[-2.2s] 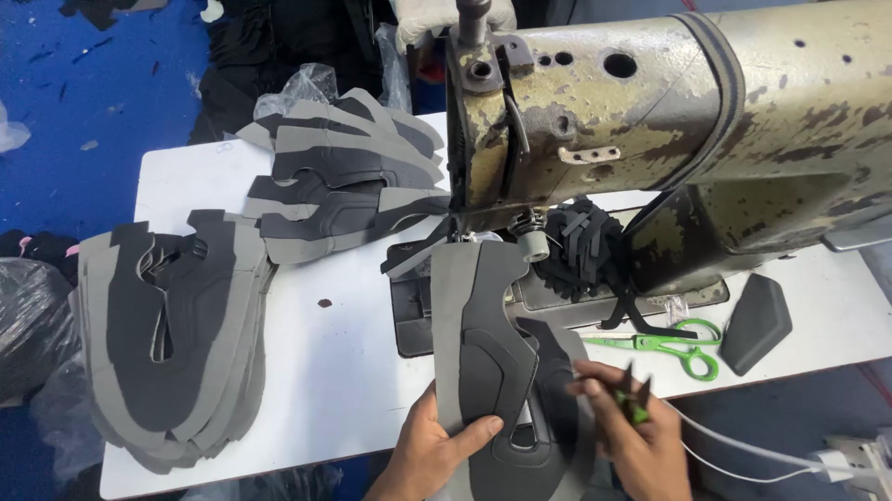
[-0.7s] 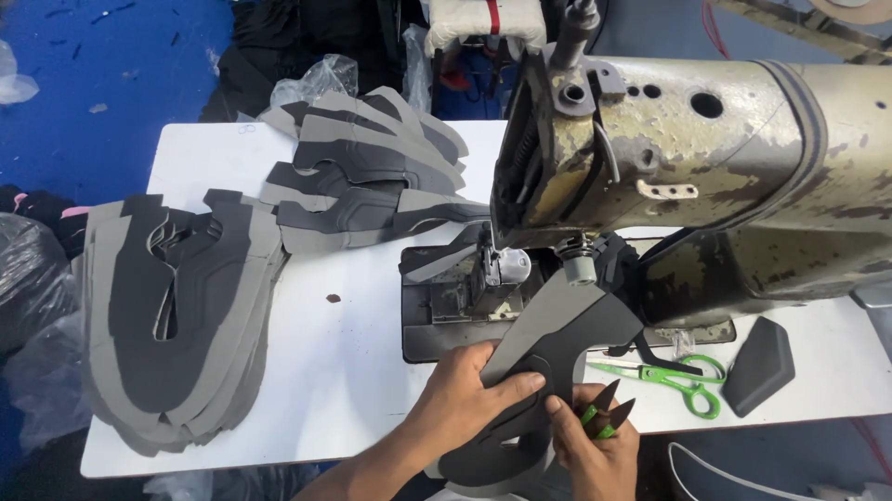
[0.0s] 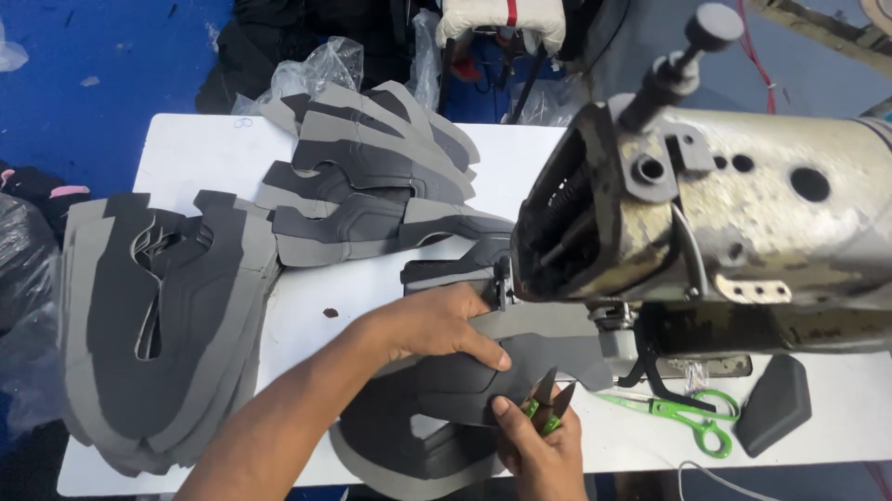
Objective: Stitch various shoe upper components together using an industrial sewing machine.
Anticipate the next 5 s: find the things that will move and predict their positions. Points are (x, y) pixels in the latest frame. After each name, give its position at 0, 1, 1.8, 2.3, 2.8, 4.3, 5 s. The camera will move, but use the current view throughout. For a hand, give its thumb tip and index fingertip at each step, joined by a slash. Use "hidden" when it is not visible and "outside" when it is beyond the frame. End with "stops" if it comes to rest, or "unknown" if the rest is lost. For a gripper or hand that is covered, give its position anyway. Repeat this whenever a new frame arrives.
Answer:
green-handled thread snips: (546, 406) (517, 360) (554, 360) (557, 346) (564, 321) (639, 370) (636, 405)
black and grey shoe upper: (460, 390) (432, 346) (448, 364) (446, 354) (468, 338) (515, 352) (523, 344)
left hand: (499, 366)/(502, 354) (484, 318)/(483, 312) (479, 350)/(494, 293) (477, 321)/(492, 275) (478, 302)/(471, 255) (496, 315)/(457, 270) (499, 341)/(462, 296)
right hand: (501, 401)/(520, 409) (478, 349)/(486, 360) (510, 350)/(531, 329) (512, 335)/(525, 302) (519, 312)/(521, 310) (607, 363)/(625, 334) (576, 396)/(640, 331)

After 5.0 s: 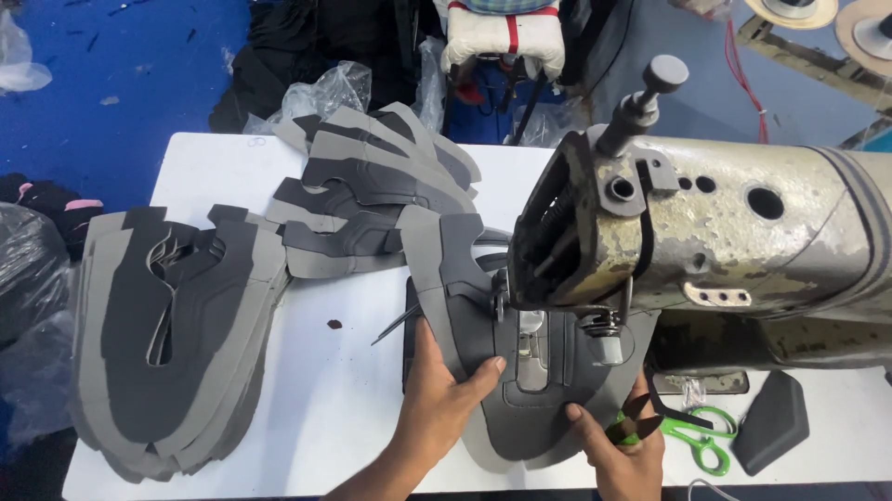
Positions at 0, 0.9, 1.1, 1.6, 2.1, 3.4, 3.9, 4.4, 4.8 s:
green-handled thread snips: (631, 424) (636, 417) (634, 407) (640, 364) (632, 365) (533, 443) (511, 435) (487, 428) (466, 421)
black and grey shoe upper: (523, 362) (519, 356) (519, 352) (521, 340) (518, 325) (506, 327) stops
black and grey shoe upper: (365, 244) (365, 244) (365, 244) (365, 244) (365, 244) (367, 243) (340, 271) (329, 257) (360, 248)
left hand: (499, 358)/(465, 314) (497, 363)/(452, 293) (497, 352)/(459, 293) (502, 328)/(460, 268) (497, 319)/(453, 259) (421, 237)/(434, 245) (388, 320)/(369, 284) (352, 304)/(332, 253) (477, 281)/(456, 239)
right hand: (574, 414)/(636, 352) (572, 405)/(607, 353) (571, 396)/(610, 344) (573, 355)/(596, 315) (569, 355)/(585, 341) (511, 433)/(521, 412) (422, 358)/(417, 383) (406, 328)/(402, 360) (438, 417)/(448, 418)

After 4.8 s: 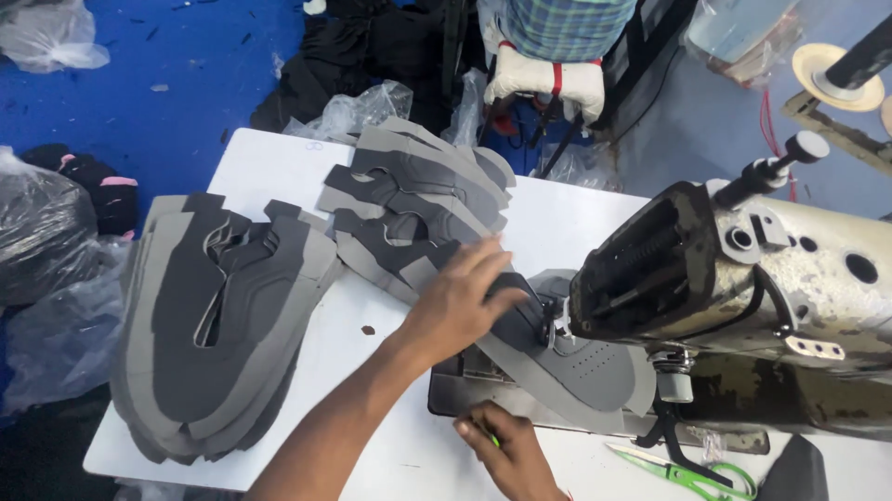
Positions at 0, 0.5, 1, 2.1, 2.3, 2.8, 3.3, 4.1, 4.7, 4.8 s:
green-handled thread snips: (488, 433) (614, 405) (604, 379) (627, 394) (627, 383) hidden hidden (607, 366) (598, 379) (599, 378)
black and grey shoe upper: (546, 345) (524, 354) (518, 346) (546, 351) (544, 344) (539, 322) (532, 327) (528, 333) (518, 335) (519, 335)
left hand: (522, 296)/(506, 252) (516, 378)/(512, 325) (511, 366)/(511, 317) (537, 427)/(512, 362) (538, 417)/(513, 354) (539, 382)/(509, 325) (528, 357)/(522, 295) (517, 355)/(508, 310) (502, 313)/(545, 281) (506, 302)/(545, 281)
right hand: (461, 426)/(469, 428) (587, 386)/(604, 354) (567, 361)/(575, 335) (585, 385)/(595, 352) (586, 373)/(599, 350) (589, 343)/(589, 338) (583, 350)/(581, 343) (572, 353)/(569, 350) (564, 364)/(561, 347) (566, 364)/(565, 343)

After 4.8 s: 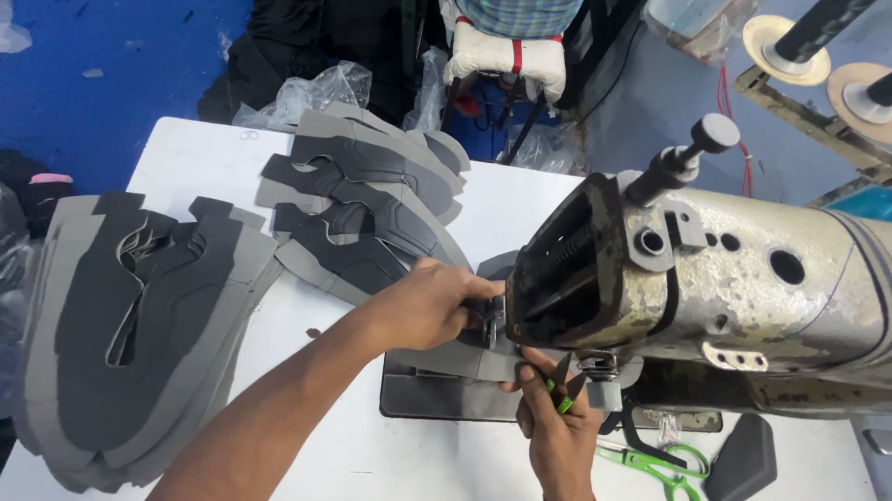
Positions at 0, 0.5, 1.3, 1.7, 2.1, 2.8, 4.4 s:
green-handled thread snips: (563, 387) (559, 420) hidden hidden hidden (554, 464) hidden
black and grey shoe upper: (481, 341) (486, 291) (472, 325) stops
black and grey shoe upper: (132, 337) (132, 337) (132, 337) (132, 337) (150, 349) (144, 351) (152, 328)
left hand: (463, 310)/(504, 287) (473, 291)/(497, 250) (225, 375)/(223, 356) (72, 389)/(33, 382) (118, 372)/(53, 376) (478, 500)/(480, 491) (138, 346)/(40, 340)
right hand: (529, 373)/(528, 350) (540, 402)/(528, 382) (568, 355)/(563, 343) (533, 364)/(542, 339) (556, 379)/(568, 357) (564, 453)/(522, 441) unknown

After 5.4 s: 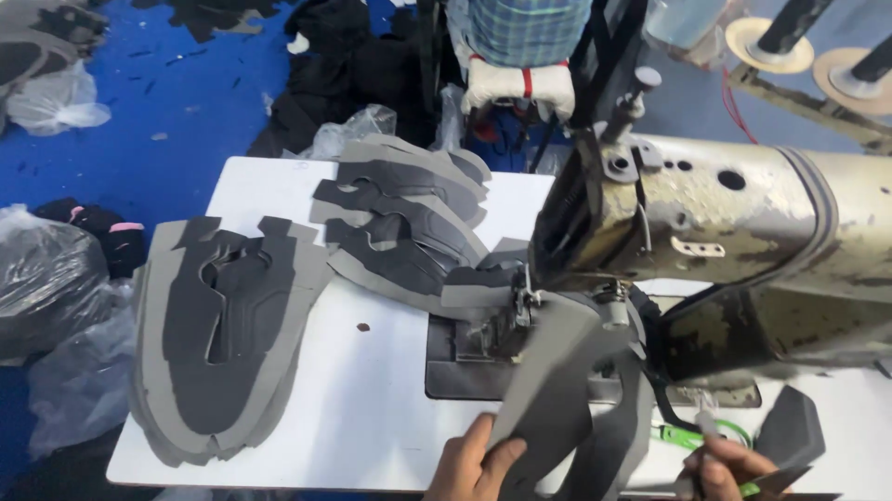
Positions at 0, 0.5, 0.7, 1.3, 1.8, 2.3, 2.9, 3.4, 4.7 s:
green-handled thread snips: hidden (622, 444) (614, 438) (598, 457) (650, 438) (614, 443) (607, 448) (624, 447) (631, 444)
black and grey shoe upper: (571, 404) (546, 425) (541, 427) (545, 427) (544, 427) (536, 431) stops
curved black trim strip: hidden (555, 440) (557, 434) (554, 435) (558, 428) stops
left hand: (524, 449)/(514, 427) (520, 453)/(520, 420) (515, 457)/(523, 432) (533, 471)/(528, 446) (529, 474)/(522, 438) stops

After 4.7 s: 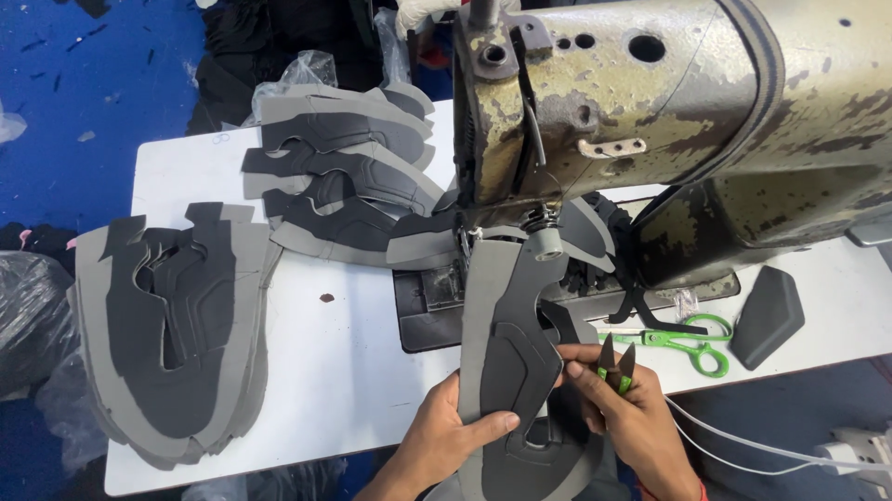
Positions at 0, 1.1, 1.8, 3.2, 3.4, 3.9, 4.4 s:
green-handled thread snips: (615, 367) (620, 378) (598, 389) (501, 322) (491, 312) (490, 296) (500, 285)
black and grey shoe upper: (519, 370) (532, 385) (520, 360) (421, 317) (410, 304) (405, 296) (414, 303)
curved black trim strip: (537, 366) (548, 383) (534, 363) (434, 323) (429, 309) (429, 297) (439, 297)
left hand: (511, 422)/(504, 375) (521, 435)/(516, 390) (517, 369)/(506, 342) (447, 276)/(458, 262) (445, 268)/(449, 265) (441, 264)/(448, 258) (428, 278)/(454, 237)
right hand: (577, 367)/(557, 354) (567, 385)/(565, 368) (544, 385)/(552, 377) (459, 320)/(480, 330) (450, 310)/(468, 324) (448, 295)/(467, 308) (457, 290)/(478, 295)

